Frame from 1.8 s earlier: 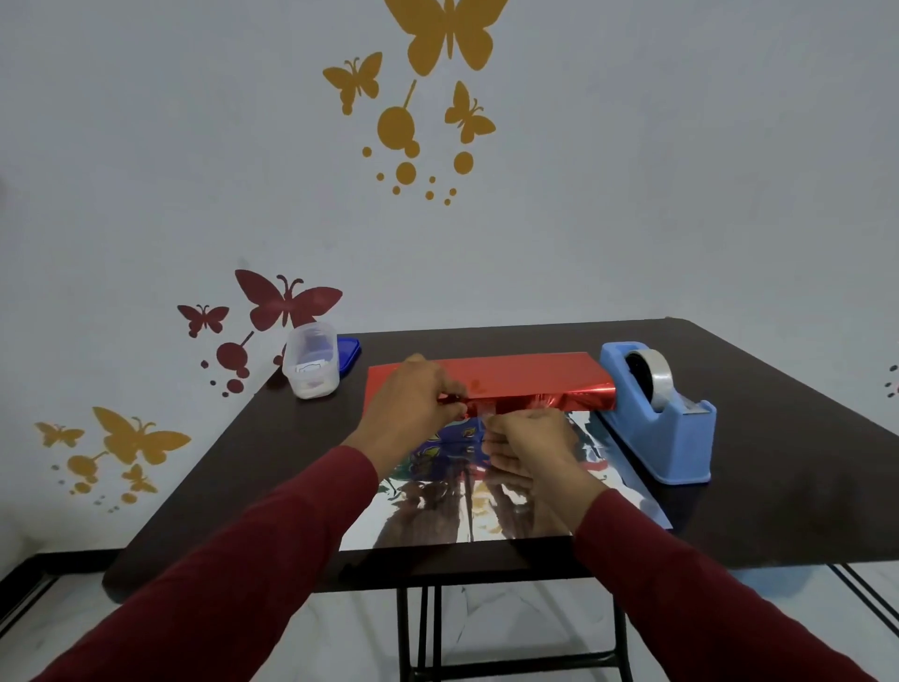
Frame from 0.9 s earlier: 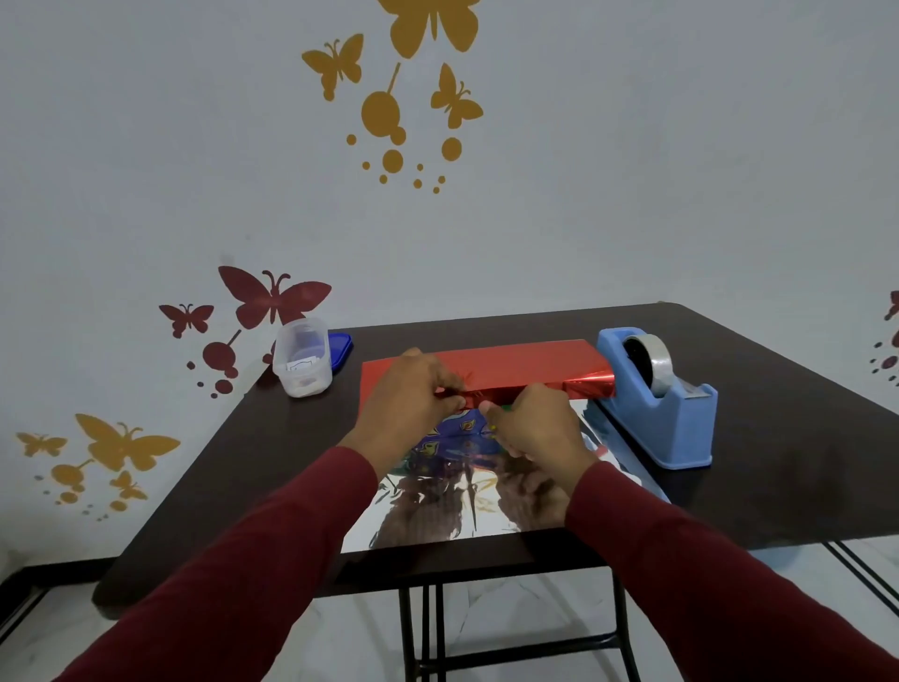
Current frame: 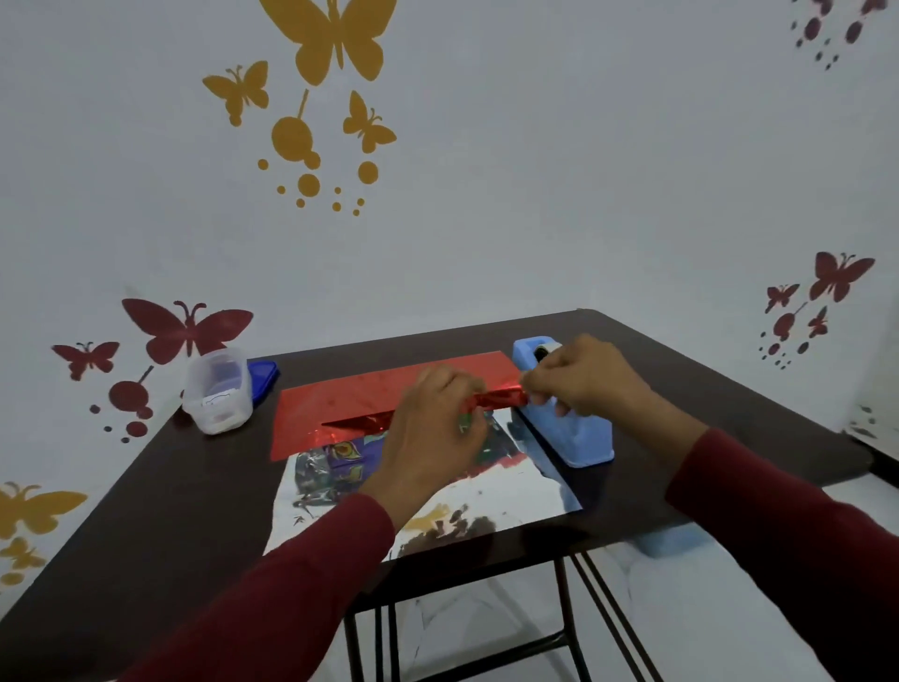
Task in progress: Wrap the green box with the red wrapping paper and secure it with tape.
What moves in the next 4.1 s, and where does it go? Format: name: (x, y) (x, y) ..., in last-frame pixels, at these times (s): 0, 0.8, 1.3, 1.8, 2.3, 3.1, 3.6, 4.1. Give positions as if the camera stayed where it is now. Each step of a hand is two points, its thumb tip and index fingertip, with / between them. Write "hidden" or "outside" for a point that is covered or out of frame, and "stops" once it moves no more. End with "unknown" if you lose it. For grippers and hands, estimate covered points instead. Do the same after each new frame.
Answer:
red foil wrapping paper: (393, 411) (399, 409) (399, 409) (399, 409) (399, 409) (412, 400) stops
green and blue tissue box: (368, 453) (368, 453) (368, 453) (368, 453) (368, 453) (354, 463) (427, 440) (434, 437)
piece of clear tape: hidden hidden hidden (593, 398) (587, 389) (369, 428) (340, 436) (343, 431)
left hand: (473, 410)/(480, 393) (592, 421)/(561, 341) (589, 433)/(572, 355) (580, 458)/(570, 358) (535, 427)/(545, 366) (327, 436)/(342, 409) stops
right hand: (531, 383)/(538, 404) (573, 371)/(573, 378) (591, 402)/(588, 409) (606, 419)/(604, 428) (598, 393)/(589, 391) (378, 435)/(371, 431) (354, 439)/(348, 447) (355, 428)/(371, 466)

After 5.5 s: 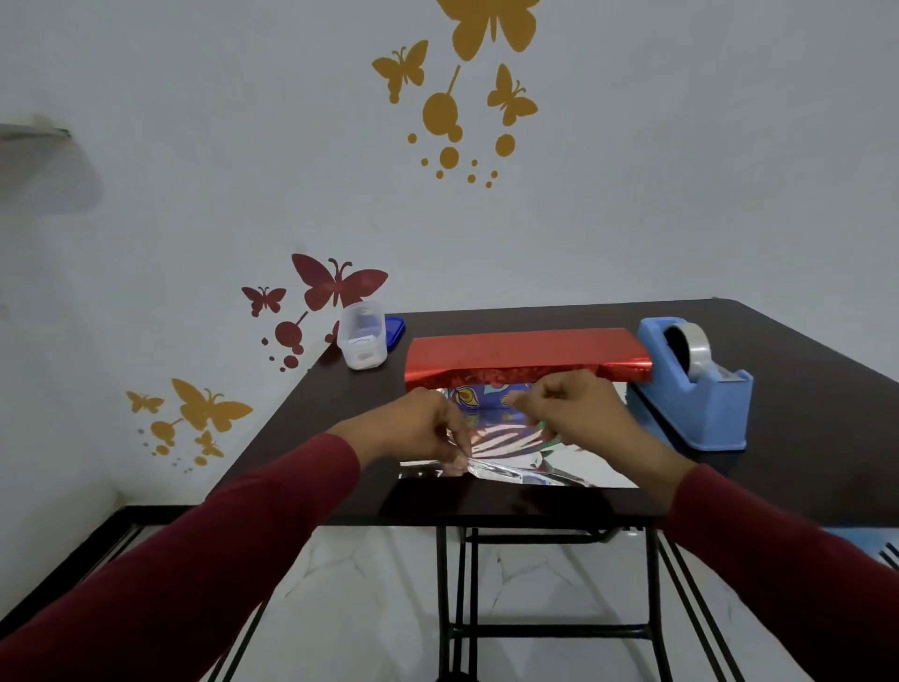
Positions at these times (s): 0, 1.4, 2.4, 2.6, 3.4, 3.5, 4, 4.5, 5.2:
red foil wrapping paper: (523, 377) (524, 361) (494, 390) (506, 389) (510, 386) (511, 387) (515, 388) (517, 389) (527, 391)
left hand: (461, 458)/(469, 454) (472, 353)/(463, 342) (481, 347)/(504, 342) (497, 350)/(529, 344) (502, 348)/(510, 346) (494, 351)/(518, 331) (497, 400)/(495, 369) (497, 401)/(500, 365) (513, 393)/(505, 367)
right hand: (512, 396)/(529, 418) (612, 319)/(588, 318) (515, 379)/(517, 386) (559, 402)/(534, 353) (530, 402)/(523, 359) (535, 402)/(531, 359) (542, 410)/(541, 367) (551, 407)/(547, 372) (575, 406)/(574, 337)

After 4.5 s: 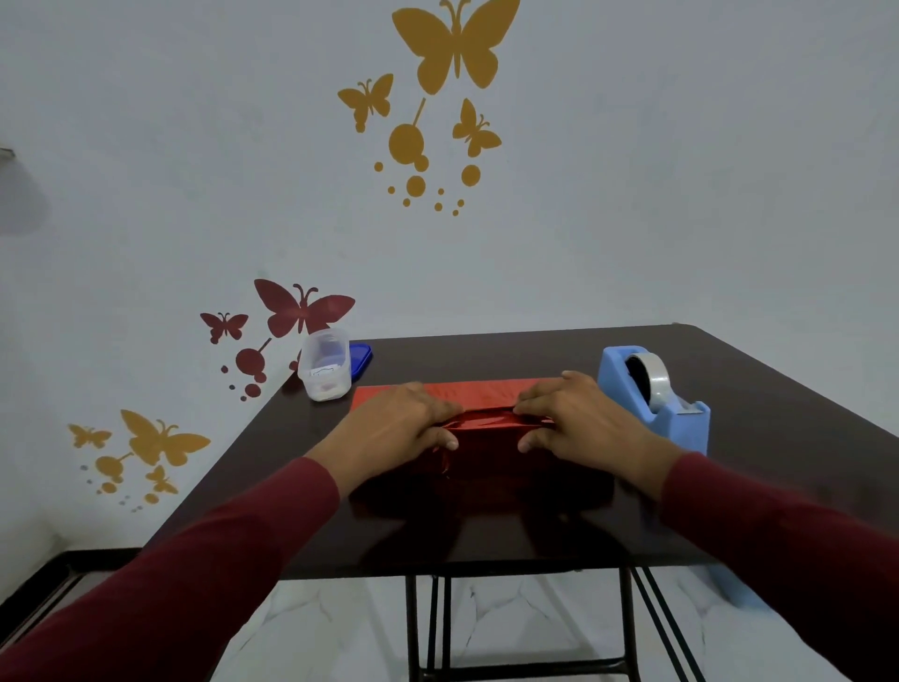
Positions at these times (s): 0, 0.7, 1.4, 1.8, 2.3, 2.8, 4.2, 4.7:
red foil wrapping paper: (482, 422) (492, 424) (506, 413) (506, 411) stops
blue tape dispenser: (656, 399) (656, 399) (656, 399) (656, 399) (670, 415) (676, 415) (672, 419) (670, 419)
left hand: (460, 436)/(463, 398) (475, 428)/(469, 400) (517, 420)/(509, 397) (511, 422)/(502, 405) stops
right hand: (515, 441)/(511, 405) (540, 440)/(537, 368) (604, 408)/(608, 374) (665, 403)/(681, 421) (666, 378)/(658, 384) (689, 408)/(687, 415) (691, 421)/(707, 433) (700, 424)/(710, 434)

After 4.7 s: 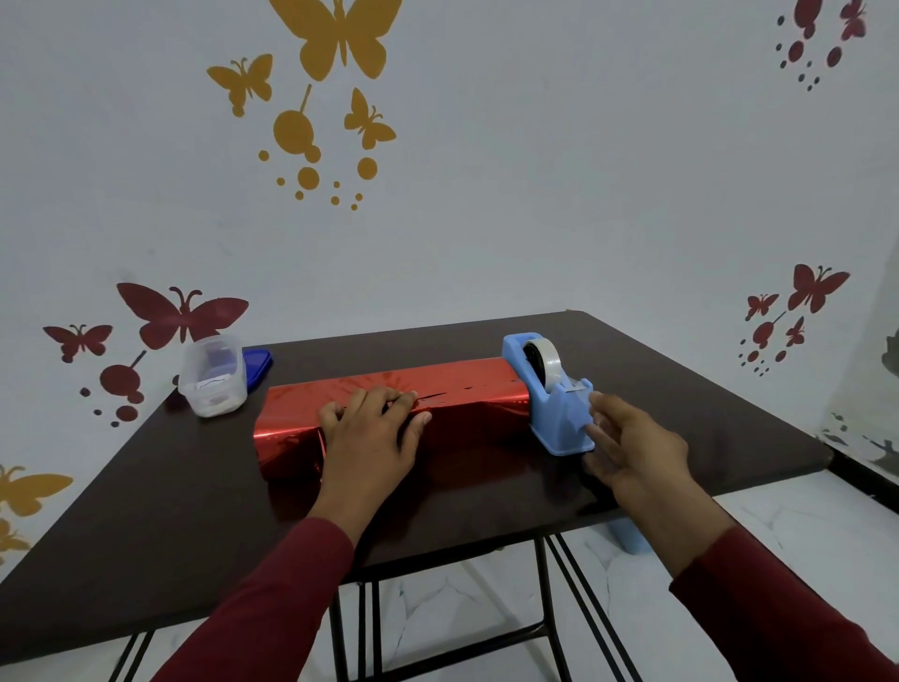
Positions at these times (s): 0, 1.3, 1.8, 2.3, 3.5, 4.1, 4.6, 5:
blue tape dispenser: (552, 397) (525, 417) stops
piece of clear tape: (580, 392) (537, 406) (420, 374) (415, 390) (419, 397) stops
left hand: (420, 413)/(408, 397) (420, 412)/(408, 394) (428, 420)/(377, 360) (425, 420)/(385, 371) (424, 422)/(389, 384) stops
right hand: (585, 398)/(594, 407) (542, 403)/(547, 420) (428, 371)/(427, 371) (427, 391)/(433, 385) (421, 399)/(430, 388) (428, 397)/(465, 368) (442, 392)/(469, 359) (412, 392)/(452, 363)

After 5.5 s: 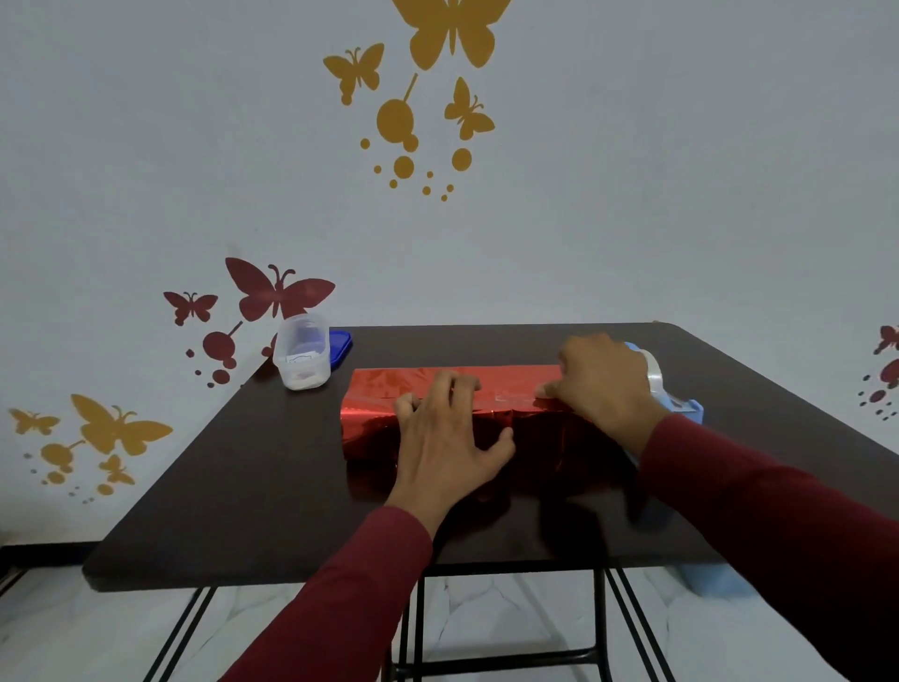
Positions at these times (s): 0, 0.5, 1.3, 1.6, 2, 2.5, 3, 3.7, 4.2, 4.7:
blue tape dispenser: (663, 392) (663, 392) (697, 413) (698, 414) (696, 413) (692, 416) (715, 426) (708, 417) stops
piece of clear tape: hidden hidden hidden hidden hidden (668, 436) (660, 445) (646, 400) (508, 355) (465, 379)
left hand: (509, 427)/(473, 388) (528, 427)/(516, 396) (654, 462)/(653, 351) (641, 463)/(648, 348) (623, 461)/(653, 350) (612, 459)/(651, 351) (646, 408)/(675, 367) (631, 388)/(637, 370) (496, 338)/(497, 336) (451, 381)/(444, 383)
right hand: (540, 388)/(570, 380) (660, 382)/(651, 383) (657, 373)/(642, 381) (673, 389)/(664, 402) (674, 425)/(670, 404) (667, 436)/(674, 409) (668, 461)/(663, 451) (654, 421)/(640, 424) (523, 363)/(522, 362) (478, 386)/(488, 380)

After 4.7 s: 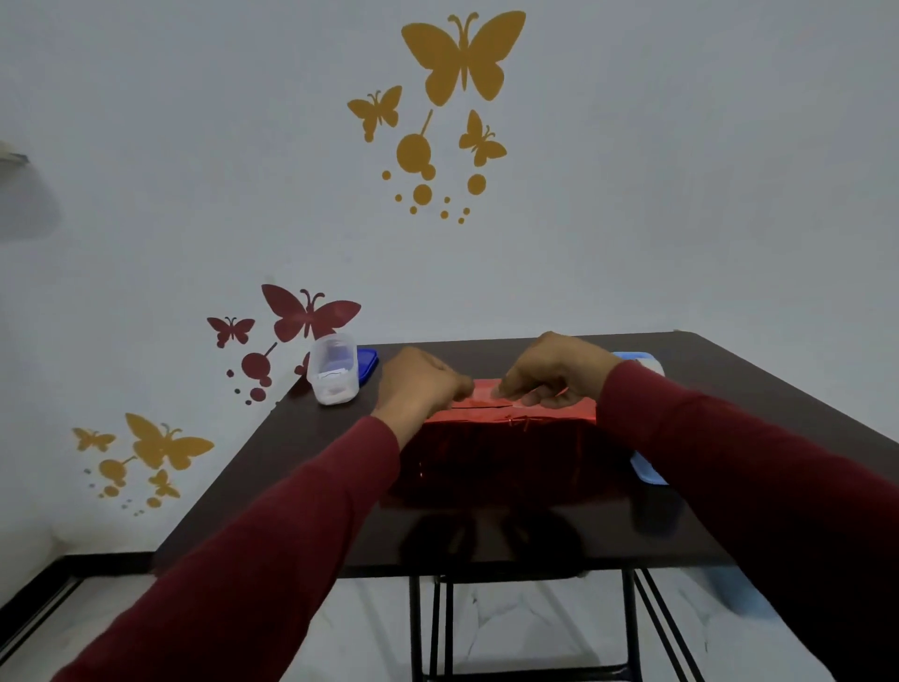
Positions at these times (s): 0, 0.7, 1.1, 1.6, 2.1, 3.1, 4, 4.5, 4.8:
blue tape dispenser: (643, 387) (643, 387) (643, 387) (643, 387) (643, 387) (678, 418) (675, 446) stops
piece of clear tape: (483, 391) (478, 411) (479, 407) (479, 407) hidden hidden hidden hidden hidden
piece of clear tape: hidden hidden hidden hidden hidden hidden (682, 405) (554, 349) (478, 365)
left hand: (469, 393)/(463, 395) (470, 399)/(456, 403) (453, 402)/(445, 403) (468, 396)/(441, 402) (530, 391)/(532, 384) (673, 445)/(653, 357) (672, 402)/(682, 384) (549, 347)/(546, 338) (462, 363)/(464, 360)
right hand: (495, 397)/(504, 391) (488, 411)/(507, 393) (515, 395)/(519, 369) (487, 408)/(505, 398) (610, 381)/(602, 382) (677, 405)/(672, 413) (683, 412)/(678, 417) (571, 351)/(567, 330) (493, 362)/(498, 342)

